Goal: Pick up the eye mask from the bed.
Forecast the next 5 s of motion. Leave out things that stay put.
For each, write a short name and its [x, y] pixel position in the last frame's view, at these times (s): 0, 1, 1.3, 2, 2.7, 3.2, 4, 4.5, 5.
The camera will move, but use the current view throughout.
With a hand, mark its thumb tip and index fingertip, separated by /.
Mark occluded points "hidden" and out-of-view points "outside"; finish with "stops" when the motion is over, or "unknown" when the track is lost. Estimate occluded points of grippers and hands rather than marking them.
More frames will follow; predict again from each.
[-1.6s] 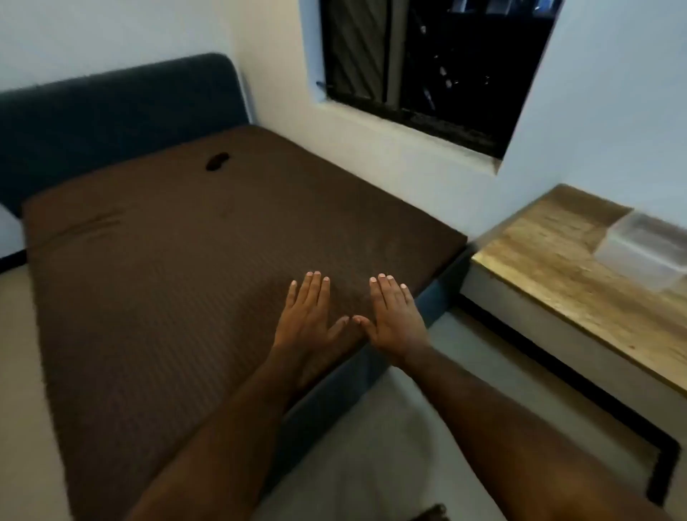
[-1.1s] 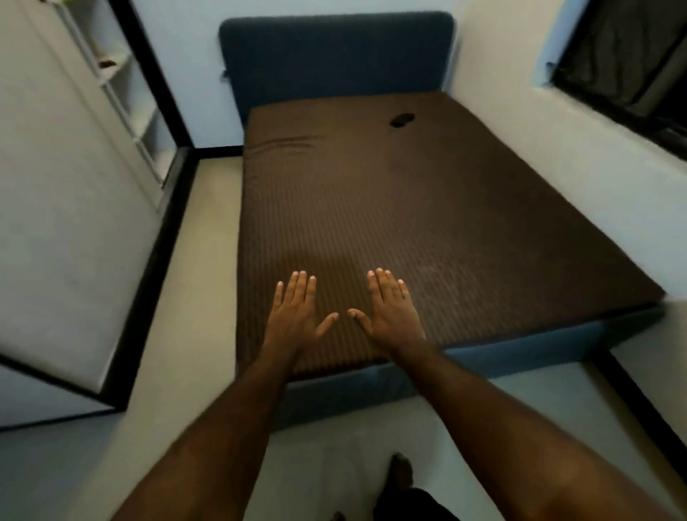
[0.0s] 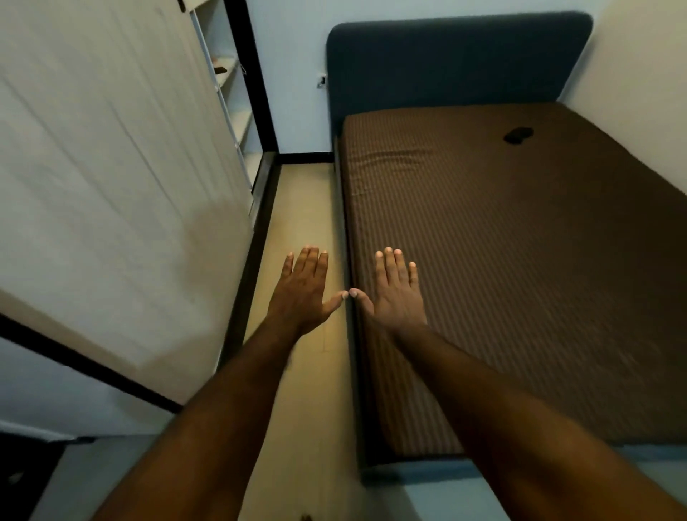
left hand: [344, 291]/[322, 252] [320, 155]/[315, 131] [324, 131]/[322, 108] [346, 87]/[351, 69] [395, 70]/[403, 57] [417, 61]/[429, 53] [433, 62]/[444, 57] [468, 91]/[477, 85] [483, 121]/[494, 114]
right hand: [355, 286]/[382, 251] [334, 156]/[364, 141] [334, 134]/[361, 122] [352, 94]/[376, 87] [397, 74]/[419, 72] [418, 65]/[438, 64] [445, 70]/[465, 69] [478, 99]/[495, 100] [489, 125]/[512, 127]

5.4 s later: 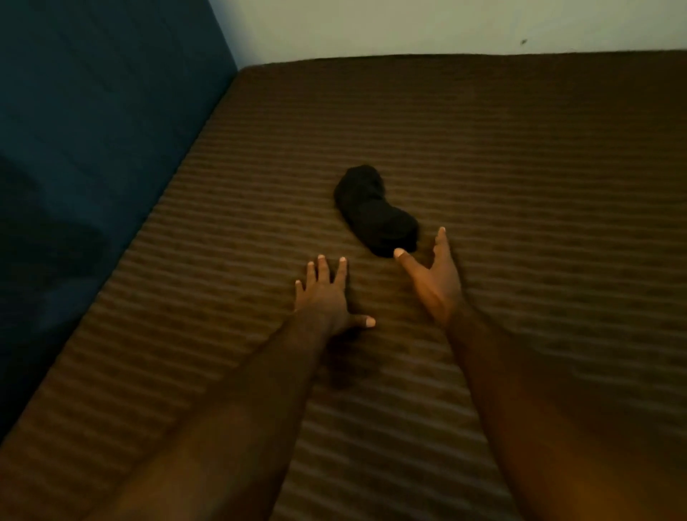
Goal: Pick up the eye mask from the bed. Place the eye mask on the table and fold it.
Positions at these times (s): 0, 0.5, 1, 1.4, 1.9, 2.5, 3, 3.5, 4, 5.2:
black eye mask: [372, 212] [381, 220] [419, 245] [207, 477] hidden hidden hidden hidden hidden hidden
left hand: [375, 320]/[342, 253] [372, 321]/[344, 254] [376, 330]/[328, 249] outside/[230, 341] unknown
right hand: [394, 249]/[443, 229] [402, 250]/[419, 229] [438, 225]/[434, 225] [198, 404]/[194, 418] unknown

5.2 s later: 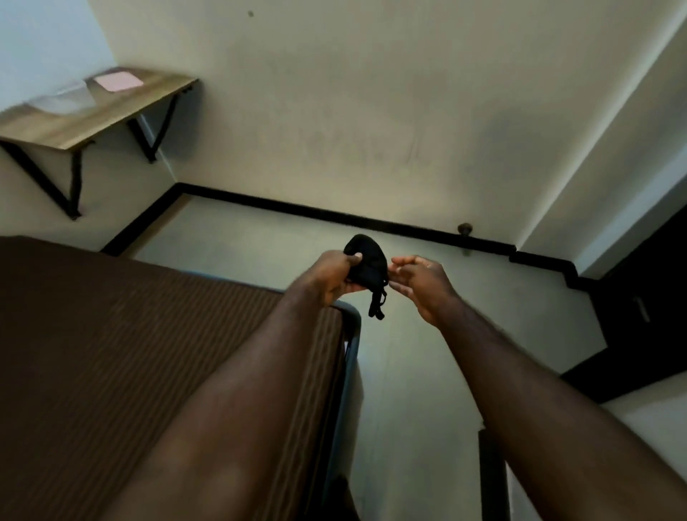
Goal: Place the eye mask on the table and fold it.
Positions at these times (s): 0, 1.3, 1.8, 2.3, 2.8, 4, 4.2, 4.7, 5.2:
black eye mask: [367, 265] [360, 153] [291, 113] [231, 87] [175, 88] [115, 103] [113, 106] stops
left hand: [360, 259]/[365, 264] [341, 149]/[339, 153] [273, 114]/[270, 119] [208, 89]/[214, 92] [151, 90]/[156, 97] [101, 98]/[97, 102] [127, 98]/[119, 100] [122, 94]/[111, 96] [108, 107]/[88, 111]
right hand: [399, 272]/[391, 265] [383, 142]/[382, 141] [314, 104]/[314, 101] [248, 78]/[250, 75] [189, 74]/[191, 75] [124, 91]/[130, 94] [128, 93]/[129, 93] [117, 86]/[113, 84] [100, 99]/[99, 104]

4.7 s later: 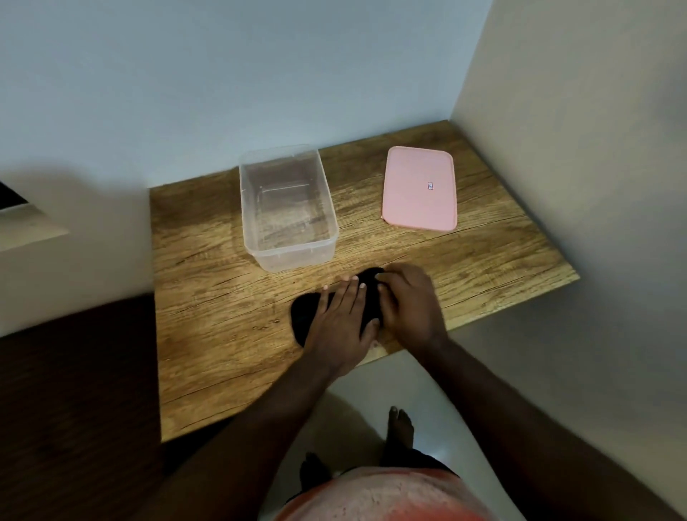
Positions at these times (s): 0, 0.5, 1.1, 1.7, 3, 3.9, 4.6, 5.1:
left hand: [377, 318]/[362, 281] [329, 328]/[299, 292] [300, 333]/[290, 302] [304, 332]/[292, 300] [388, 307]/[390, 282] [388, 304]/[389, 281] [390, 297]/[381, 286] [382, 294]/[376, 289]
right hand: [383, 287]/[381, 275] [319, 327]/[328, 285] [291, 358]/[297, 306] [378, 297]/[378, 267] [400, 279]/[410, 288] [400, 284]/[399, 277] [400, 305]/[397, 287] [401, 312]/[396, 284]

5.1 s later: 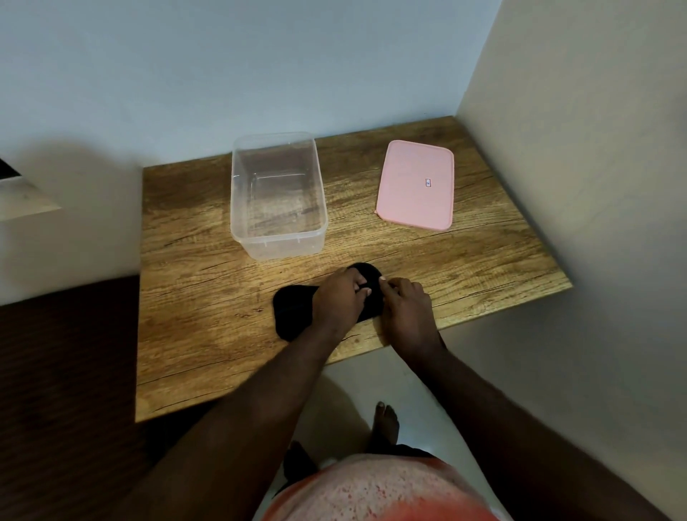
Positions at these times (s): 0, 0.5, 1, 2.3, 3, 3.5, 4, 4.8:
black eye mask: [326, 304] [326, 304] [328, 303] [309, 302] [295, 310] [299, 311] [287, 316] [285, 316]
left hand: [368, 289]/[363, 283] [368, 295]/[366, 279] [370, 312]/[359, 283] [294, 297]/[300, 290] [265, 308]/[269, 308] [271, 309]/[271, 318] [273, 312]/[272, 317] [277, 305]/[273, 308]
right hand: [386, 309]/[384, 280] [384, 311]/[377, 280] [378, 298]/[375, 281] [342, 278]/[337, 259] [295, 287]/[316, 297] [301, 296]/[313, 288] [280, 319]/[282, 288] [274, 337]/[280, 288]

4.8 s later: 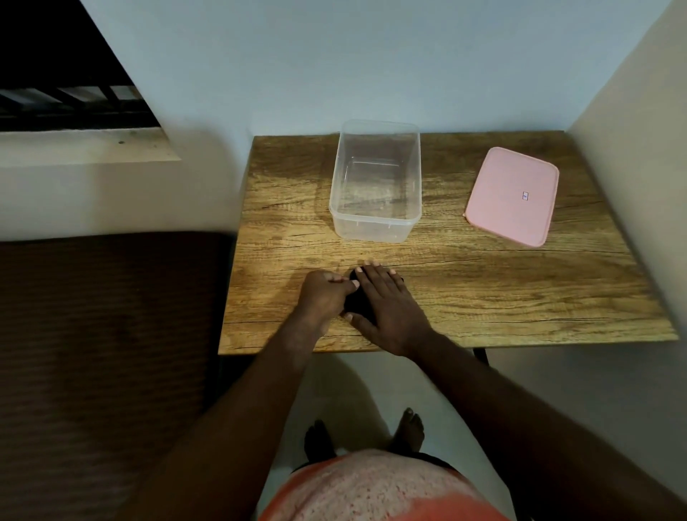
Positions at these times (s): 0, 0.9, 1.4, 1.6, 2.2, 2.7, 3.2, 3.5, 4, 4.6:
black eye mask: [362, 294] [370, 295] [370, 299] [367, 296] [372, 299] [375, 301] [382, 294] [374, 297] stops
left hand: [356, 282]/[352, 284] [345, 289]/[353, 284] [348, 288]/[352, 284] [348, 285]/[350, 284] [357, 270]/[352, 288] [362, 284]/[354, 266] [373, 318]/[365, 274] [368, 305]/[362, 271] [366, 306]/[359, 270] [352, 285]/[346, 290]
right hand: [349, 311]/[360, 268] [363, 311]/[385, 273] [365, 323]/[387, 275] [366, 318]/[379, 280] [389, 278]/[383, 280] [388, 277]/[402, 274] [340, 309]/[359, 276] [371, 290]/[396, 262] [365, 306]/[389, 275] [374, 306]/[399, 274]

